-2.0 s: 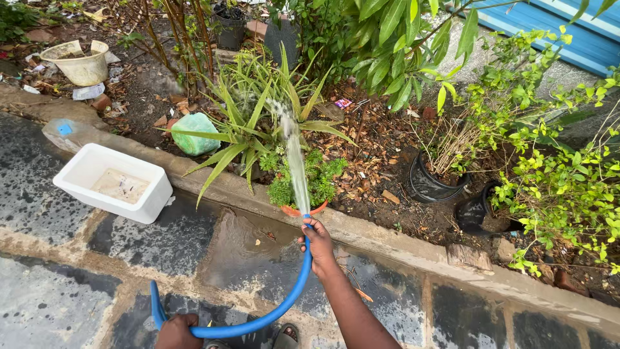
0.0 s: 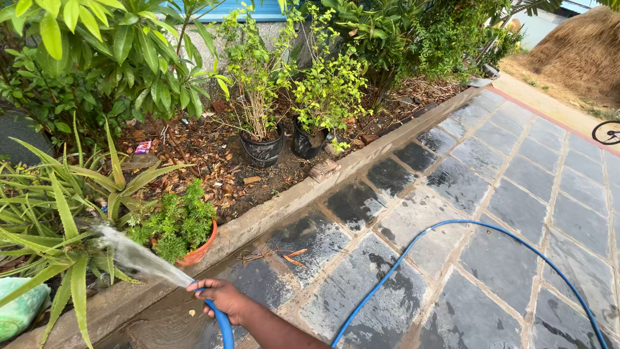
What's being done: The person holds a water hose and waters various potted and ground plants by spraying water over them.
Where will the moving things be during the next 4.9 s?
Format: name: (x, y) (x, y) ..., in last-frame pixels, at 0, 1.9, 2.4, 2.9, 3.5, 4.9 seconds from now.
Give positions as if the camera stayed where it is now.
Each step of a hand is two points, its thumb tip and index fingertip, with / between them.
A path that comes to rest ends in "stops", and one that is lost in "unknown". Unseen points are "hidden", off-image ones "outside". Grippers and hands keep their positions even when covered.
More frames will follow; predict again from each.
blue garden hose: (227, 334) outside outside outside outside outside
right hand: (199, 294)/(191, 291) (201, 305)/(194, 302) (192, 311)/(187, 308) (205, 305)/(201, 300) (220, 302)/(216, 297) (172, 311)/(169, 309)

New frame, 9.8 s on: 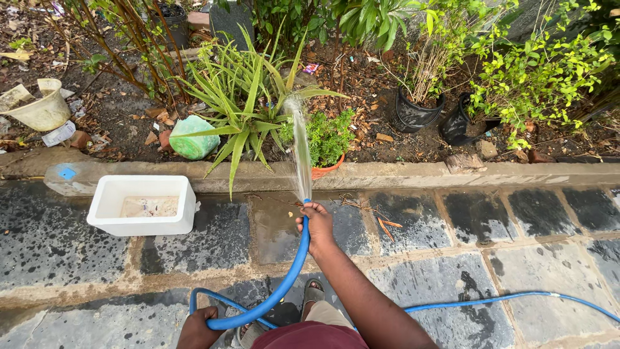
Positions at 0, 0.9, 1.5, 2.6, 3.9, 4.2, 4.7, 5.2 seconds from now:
blue garden hose: (281, 293) (283, 297) (289, 300) (320, 280) (317, 287) stops
left hand: (223, 324)/(209, 325) (228, 324)/(212, 322) (232, 331)/(217, 327) (261, 313)/(246, 316) (251, 313)/(239, 317) stops
right hand: (303, 209)/(306, 207) (303, 210)/(301, 204) (300, 212)/(300, 208) (349, 196)/(349, 192) (351, 202)/(350, 198) stops

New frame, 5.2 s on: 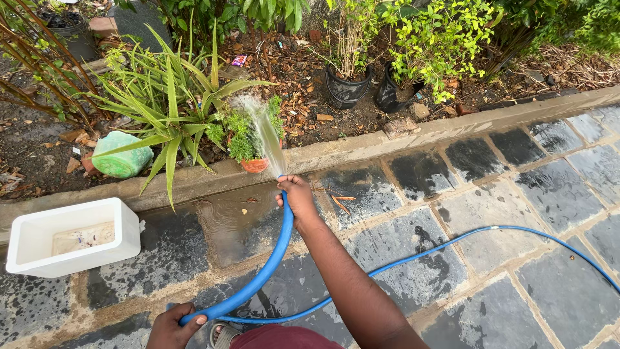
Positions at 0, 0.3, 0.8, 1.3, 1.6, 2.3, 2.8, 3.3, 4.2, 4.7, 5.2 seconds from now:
blue garden hose: (265, 273) (267, 273) (275, 275) (280, 276) (280, 276) (274, 277) stops
left hand: (204, 314)/(194, 323) (206, 316)/(193, 325) (214, 313)/(201, 321) (219, 309)/(205, 322) (218, 310)/(205, 323) (210, 313)/(202, 320) stops
right hand: (281, 183)/(280, 180) (281, 183)/(280, 179) (296, 184)/(295, 182) (302, 193)/(301, 191) (301, 194)/(300, 192) (292, 192)/(291, 190) (290, 192)/(289, 190) (296, 197)/(296, 194) (293, 198)/(292, 196) (287, 196)/(286, 193) (287, 197)/(287, 195)

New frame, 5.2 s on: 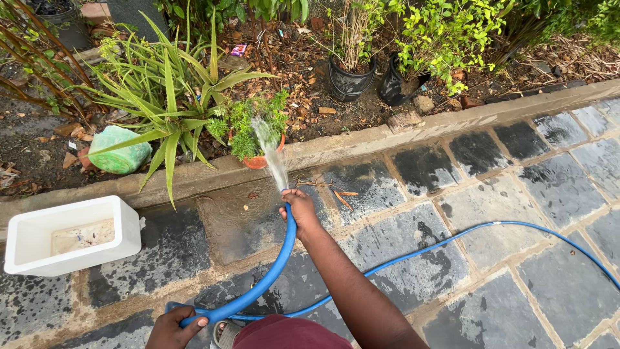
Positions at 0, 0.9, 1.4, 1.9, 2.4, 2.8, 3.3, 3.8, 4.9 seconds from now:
blue garden hose: (271, 277) (271, 279) (257, 283) (236, 286) (221, 284) (233, 285) (251, 308) (278, 314) outside
left hand: (204, 315)/(197, 324) (205, 317)/(194, 326) (196, 327)/(178, 337) (180, 339)/(165, 347) (169, 341)/outside (176, 336)/outside outside outside outside
right hand: (285, 196)/(284, 193) (284, 195)/(283, 193) (257, 191)/(257, 189) (223, 189)/(223, 186) (208, 189)/(207, 186) (230, 204)/(230, 200) (240, 221)/(239, 217) (275, 218)/(276, 215) (201, 253)/(205, 248)

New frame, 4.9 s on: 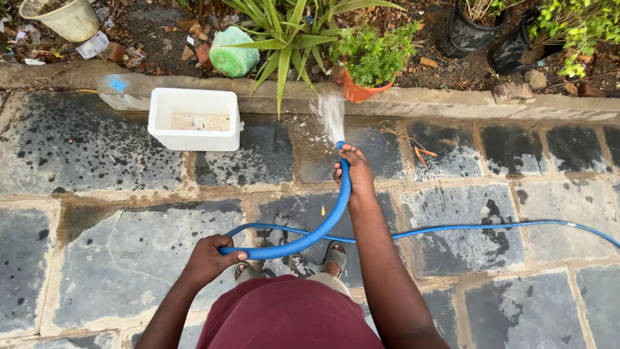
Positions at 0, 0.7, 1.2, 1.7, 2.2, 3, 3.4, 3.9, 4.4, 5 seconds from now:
blue garden hose: (310, 239) (300, 201) (294, 171) outside outside (30, 168) (61, 111) (24, 66) outside outside
left hand: (247, 257)/(226, 261) (235, 218)/(212, 219) (221, 185)/(197, 195) outside unknown
right hand: (343, 150)/(345, 147) (339, 104)/(344, 101) (337, 89)/(342, 87) (54, 41)/(63, 36) outside (83, 56)/(85, 53) (111, 18)/(114, 15) outside outside outside

